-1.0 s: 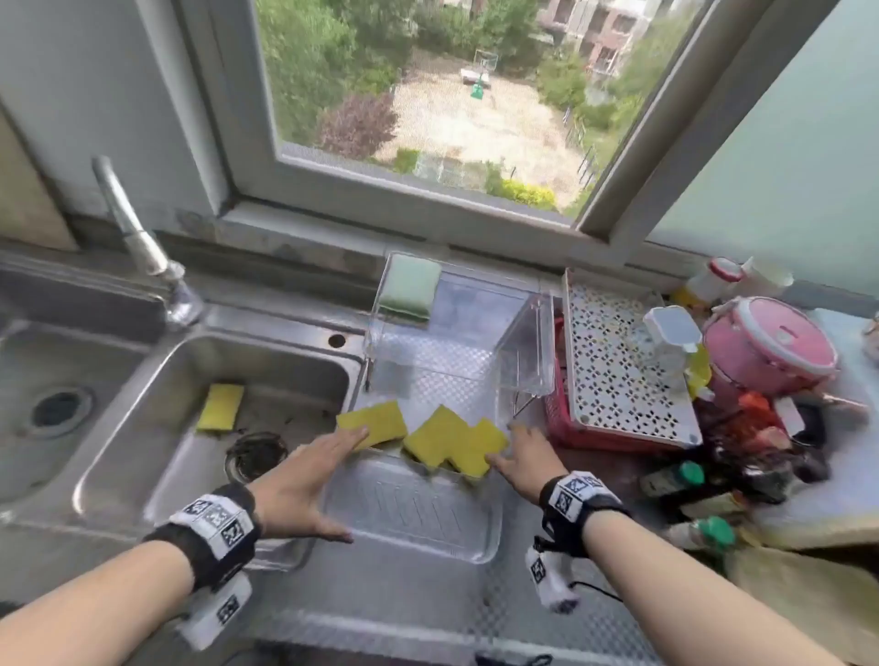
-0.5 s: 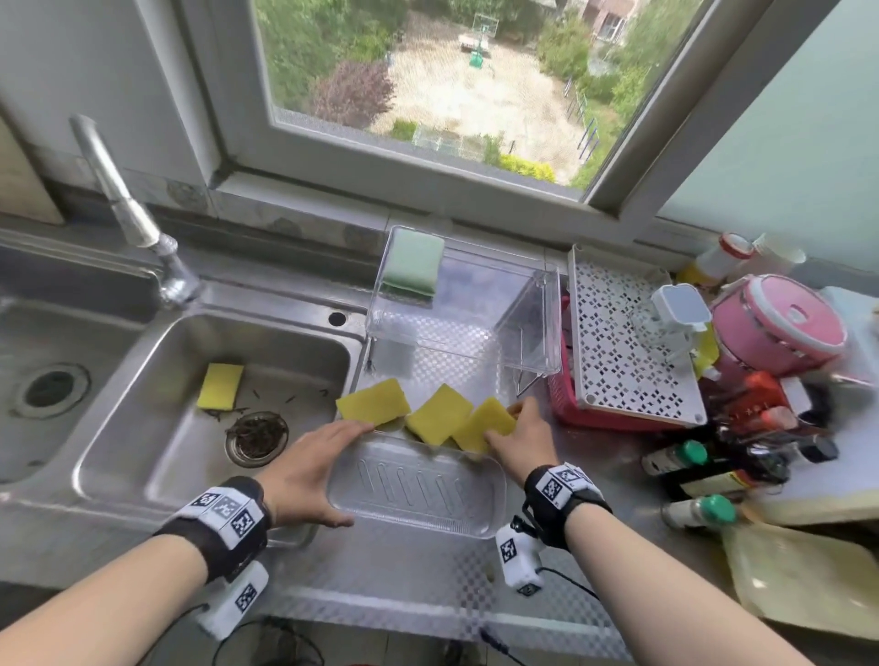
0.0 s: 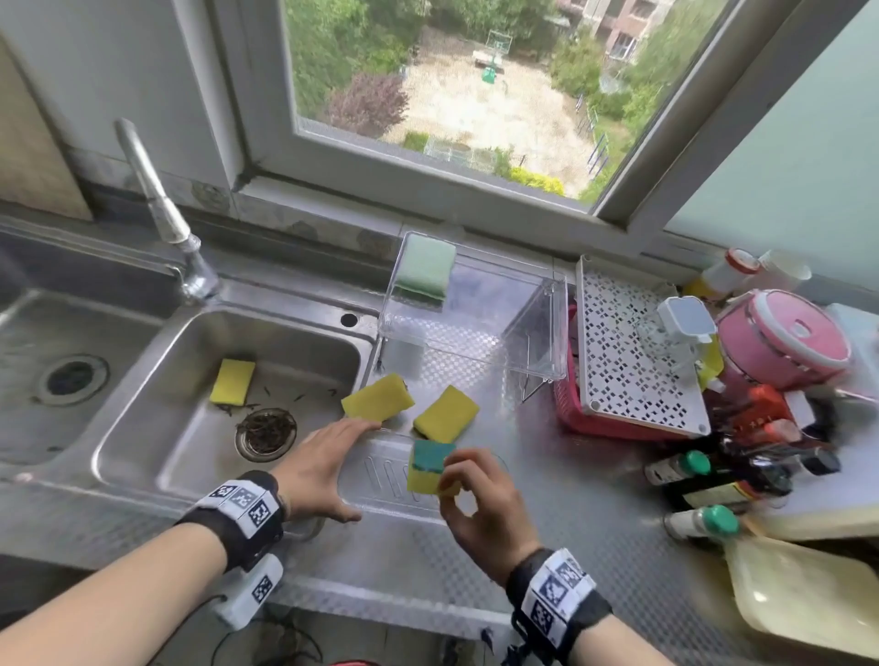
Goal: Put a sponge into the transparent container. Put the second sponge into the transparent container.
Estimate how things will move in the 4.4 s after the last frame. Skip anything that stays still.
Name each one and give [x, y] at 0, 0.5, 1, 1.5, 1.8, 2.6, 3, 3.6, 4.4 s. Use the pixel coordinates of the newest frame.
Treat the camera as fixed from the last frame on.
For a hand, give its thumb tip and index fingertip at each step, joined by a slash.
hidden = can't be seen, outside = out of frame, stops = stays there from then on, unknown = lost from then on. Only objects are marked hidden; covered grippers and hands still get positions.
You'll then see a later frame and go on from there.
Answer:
yellow and green sponge: [430, 466] [377, 472] stops
yellow and green sponge: [378, 400] [378, 400] [378, 400] [378, 400] [378, 400] [397, 392] [433, 446] [430, 474] [425, 484]
right hand: [450, 489]/[448, 488] [382, 548]/[387, 514] [377, 539]/[391, 522] [410, 411]/[420, 390] [396, 404]/[408, 368] [419, 388]/[423, 370] [447, 465]/[448, 440] [435, 520]/[435, 512] [467, 446]/[467, 443]

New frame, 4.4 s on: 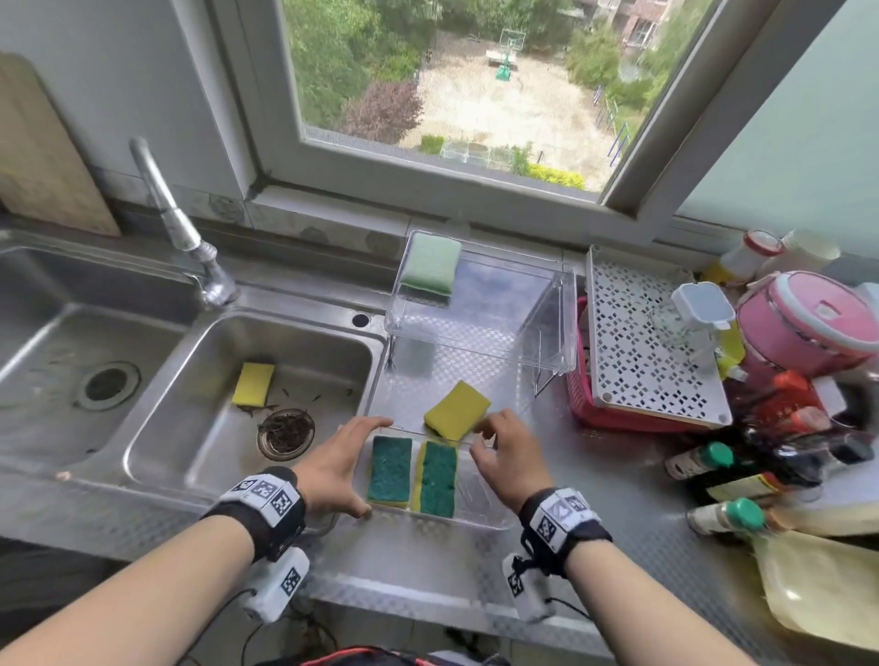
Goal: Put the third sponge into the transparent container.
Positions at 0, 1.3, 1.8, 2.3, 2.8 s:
yellow and green sponge: [457, 411] [500, 412] [495, 496] [483, 485] [476, 483]
right hand: [476, 440]/[476, 438] [522, 422]/[522, 396] [520, 540]/[515, 518] [503, 527]/[499, 511] [482, 529]/[482, 513]

